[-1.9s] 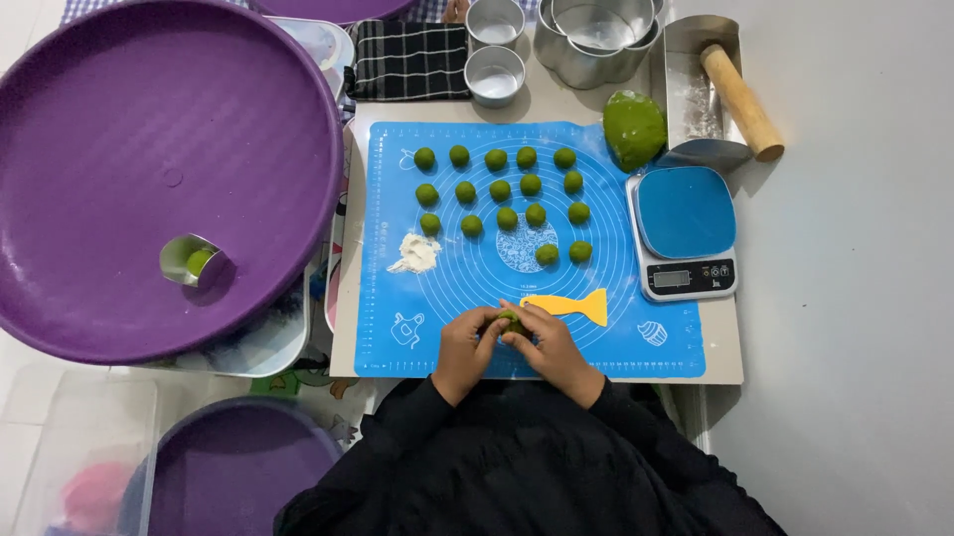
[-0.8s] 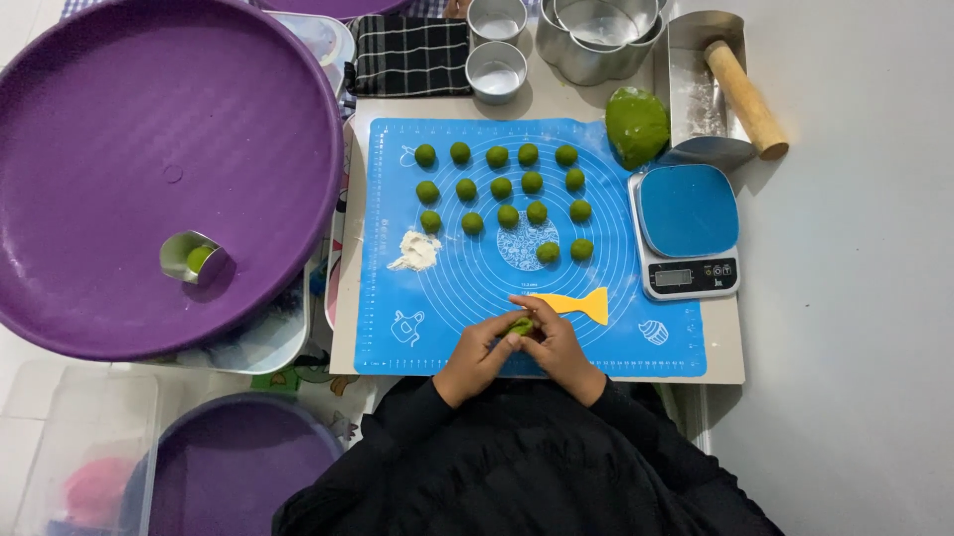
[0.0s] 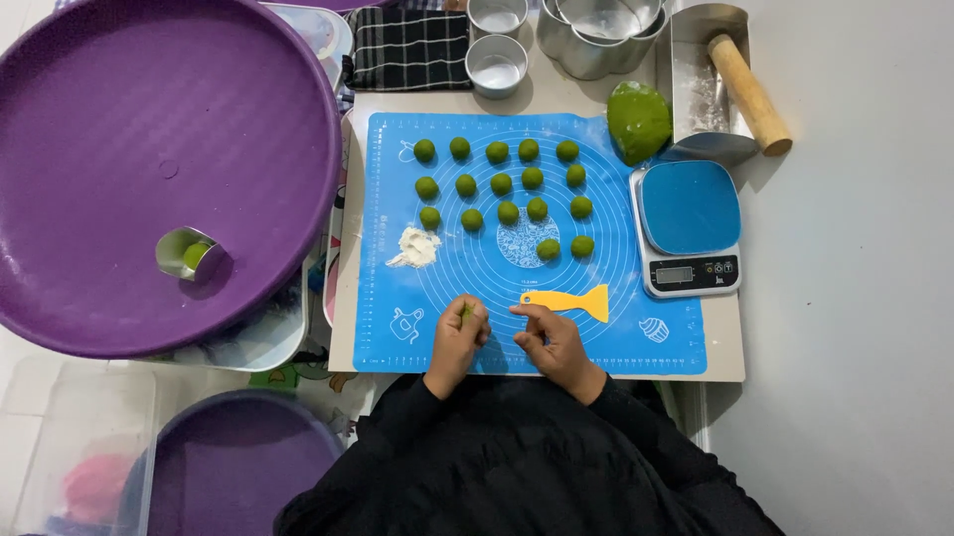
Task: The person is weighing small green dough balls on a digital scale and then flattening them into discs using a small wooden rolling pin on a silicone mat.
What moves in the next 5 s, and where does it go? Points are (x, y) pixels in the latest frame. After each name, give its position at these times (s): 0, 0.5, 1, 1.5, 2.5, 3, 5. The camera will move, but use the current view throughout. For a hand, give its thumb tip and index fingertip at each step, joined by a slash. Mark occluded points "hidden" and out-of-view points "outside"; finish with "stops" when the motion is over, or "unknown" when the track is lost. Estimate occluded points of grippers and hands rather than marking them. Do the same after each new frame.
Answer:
left hand: (481, 302)/(488, 318) (479, 301)/(487, 307) (464, 299)/(489, 322) (466, 295)/(490, 298) (449, 293)/(468, 314) (459, 294)/(479, 315) (447, 333)/(483, 262)
right hand: (515, 331)/(512, 308) (513, 328)/(507, 312) (511, 326)/(505, 310) (507, 325)/(501, 310) (512, 320)/(504, 304) (512, 317)/(505, 305) (496, 338)/(474, 275)

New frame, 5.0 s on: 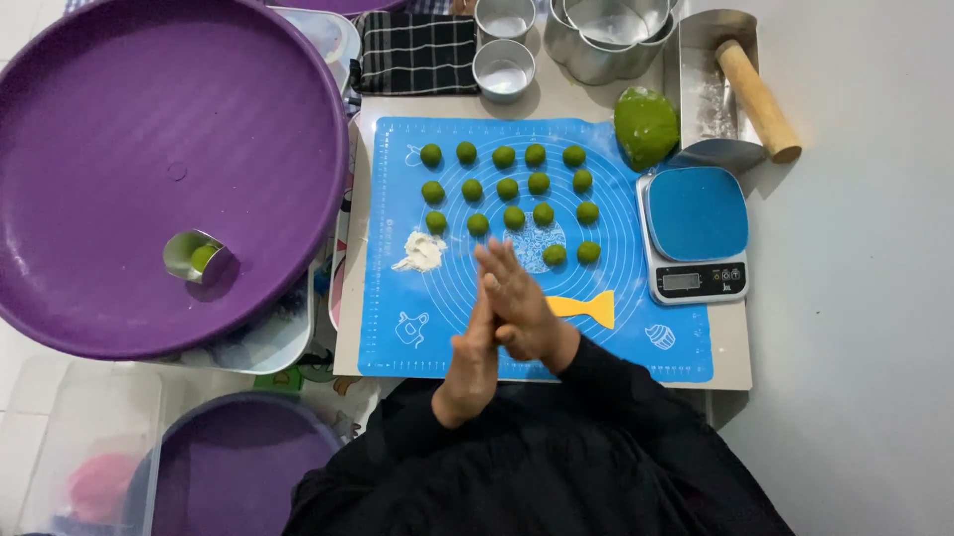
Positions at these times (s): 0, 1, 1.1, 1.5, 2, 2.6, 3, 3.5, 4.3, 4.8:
yellow plastic scraper: (578, 308) (578, 308) (578, 308) (578, 308) (578, 308) (571, 318) (681, 224) (714, 206) stops
wooden rolling pin: (757, 101) (757, 101) (757, 101) (757, 101) (757, 101) (757, 101) (757, 101) (757, 101) (751, 96) (781, 102)
left hand: (449, 336)/(486, 264) (453, 293)/(462, 264) (408, 276)/(457, 242) (448, 266)/(467, 246) (396, 273)/(440, 298) (369, 275)/(382, 275) (393, 283)/(401, 278) (385, 281)/(402, 288) (390, 280)/(402, 276) (393, 279)/(405, 275)
right hand: (499, 341)/(477, 278) (455, 361)/(433, 315) (459, 349)/(440, 298) (592, 255)/(593, 237) (647, 226)/(659, 209) (568, 313)/(565, 297) (678, 217)/(681, 209) (731, 181)/(734, 170) (743, 114)/(761, 99) (755, 122)/(792, 92)

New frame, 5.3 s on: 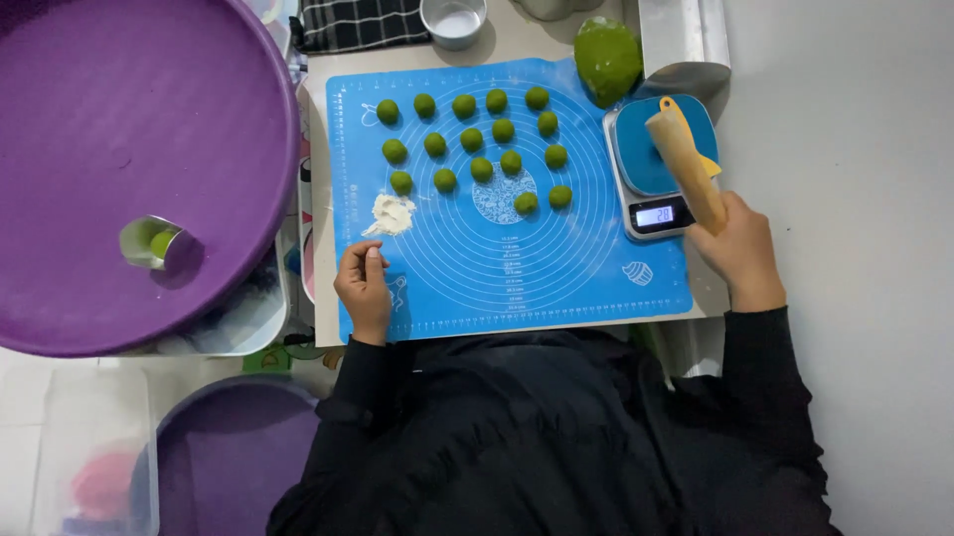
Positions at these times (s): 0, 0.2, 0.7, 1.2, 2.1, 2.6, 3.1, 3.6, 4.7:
wooden rolling pin: (696, 185) (675, 200) (660, 202) (670, 224) (501, 253) (545, 234) (545, 251) (553, 253) (555, 255)
green dough ball: (525, 203) (525, 203) (525, 203) (528, 208) (493, 264) (442, 245) (394, 227) (434, 246) (490, 271)
left hand: (369, 251)/(381, 247) (366, 252)/(379, 250) (432, 241)/(439, 235) (529, 221)/(527, 195) (460, 271)/(449, 288) (495, 259)/(498, 243) (404, 229)/(396, 217) (428, 236)/(440, 230) (515, 277)/(503, 250)
right hand: (687, 230)/(703, 212) (671, 239)/(693, 223) (671, 236)/(686, 221) (658, 263)/(677, 245) (524, 273)/(525, 246) (549, 266)/(562, 243) (552, 281)/(562, 260) (558, 286)/(566, 266) (560, 286)/(566, 267)

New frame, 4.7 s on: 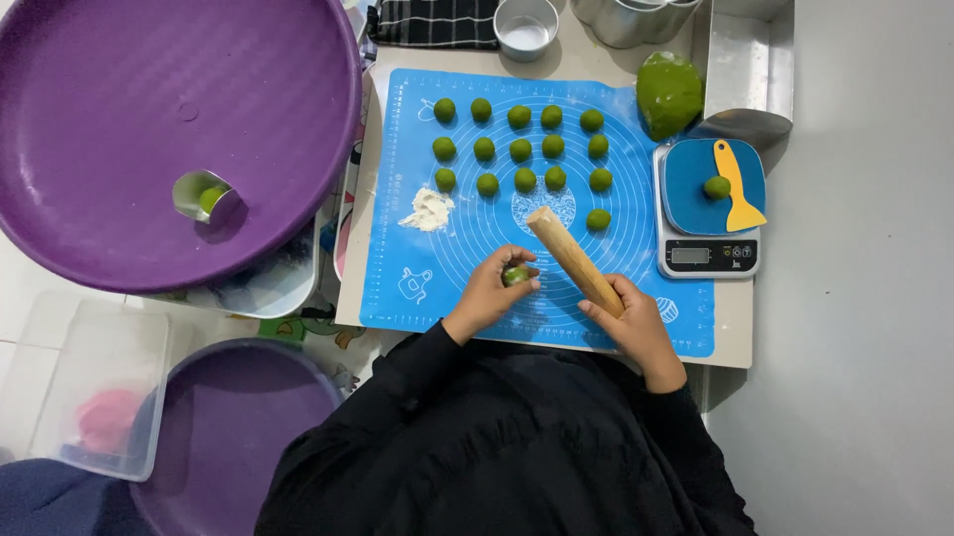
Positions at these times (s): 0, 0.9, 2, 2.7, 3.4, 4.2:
wooden rolling pin: (583, 271) (573, 271) (538, 279) (535, 290) (540, 270) (537, 258)
green dough ball: (516, 275) (530, 283) hidden (531, 276) (534, 283) (534, 272)
left hand: (539, 286)/(532, 257) (534, 285)/(531, 255) (499, 248)/(485, 217) (500, 277)/(486, 236) (508, 241)/(493, 202) (512, 234)/(492, 194)
right hand: (582, 303)/(591, 285) (573, 304)/(582, 284) (536, 261)/(548, 235) (533, 292)/(540, 256) (546, 253)/(551, 214) (543, 233)/(555, 195)

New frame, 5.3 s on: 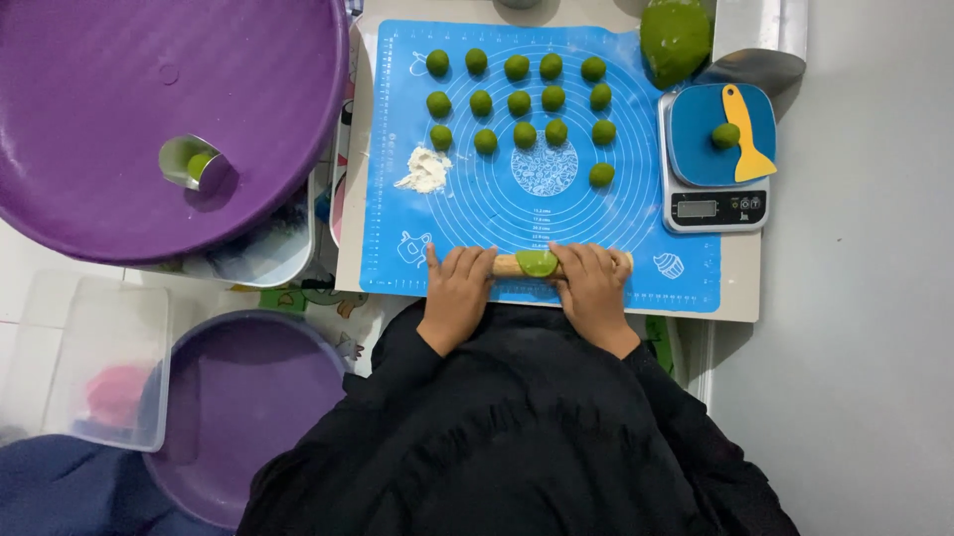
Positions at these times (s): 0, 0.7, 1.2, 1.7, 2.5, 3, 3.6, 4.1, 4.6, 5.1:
wooden rolling pin: (541, 264) (515, 231) (511, 198) (515, 215) (517, 253) (516, 213) (507, 201) (529, 199) (547, 214) (556, 217)
green dough ball: (535, 262) (507, 233) (506, 201) (509, 227) (515, 250) (509, 225) (508, 205) (548, 207) (552, 222) (558, 225)
left hand: (491, 275)/(493, 247) (481, 232)/(461, 191) (488, 177)/(453, 129) (495, 216)/(460, 162) (503, 289)/(479, 238) (495, 227)/(460, 174) (498, 250)/(484, 210) (524, 303)/(521, 242) (520, 309)/(527, 253) (532, 277)/(523, 226)
right hand: (557, 273)/(551, 243) (512, 217)/(517, 176) (510, 157)/(513, 102) (521, 186)/(513, 140) (524, 263)/(529, 219) (510, 189)/(511, 145) (516, 169)/(516, 161) (569, 172)/(548, 189) (577, 212)/(546, 225) (583, 213)/(551, 226)

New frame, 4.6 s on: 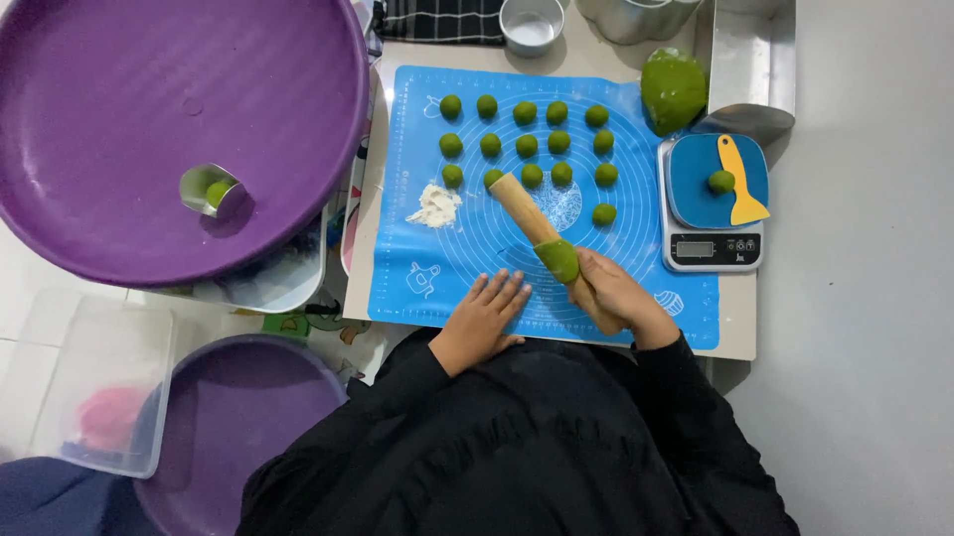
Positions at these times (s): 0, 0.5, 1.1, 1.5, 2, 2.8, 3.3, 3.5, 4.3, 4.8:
wooden rolling pin: (553, 252) (561, 254) (564, 257) (568, 265) (571, 266) (536, 252) (558, 256) (584, 272) (625, 280) (621, 280)
green dough ball: (558, 259) (562, 262) (564, 263) (571, 271) (572, 274) (546, 267) (531, 263) (540, 266) (566, 280) (576, 273)
left hand: (523, 341)/(531, 287) (537, 311)/(529, 261) (540, 297)/(527, 243) (510, 300)/(488, 247) (465, 278)/(446, 241) (524, 261)/(530, 234) (516, 257)/(537, 252) (514, 251)/(537, 250) (569, 284)/(580, 260) (572, 279)/(592, 244)
right hand: (582, 250)/(551, 261) (587, 252)/(556, 262) (588, 252)/(558, 270) (595, 261)/(563, 269) (593, 268)/(571, 275) (535, 301)/(577, 265) (566, 291)/(579, 258) (605, 288)/(580, 268) (627, 314)/(622, 271) (612, 315)/(620, 269)

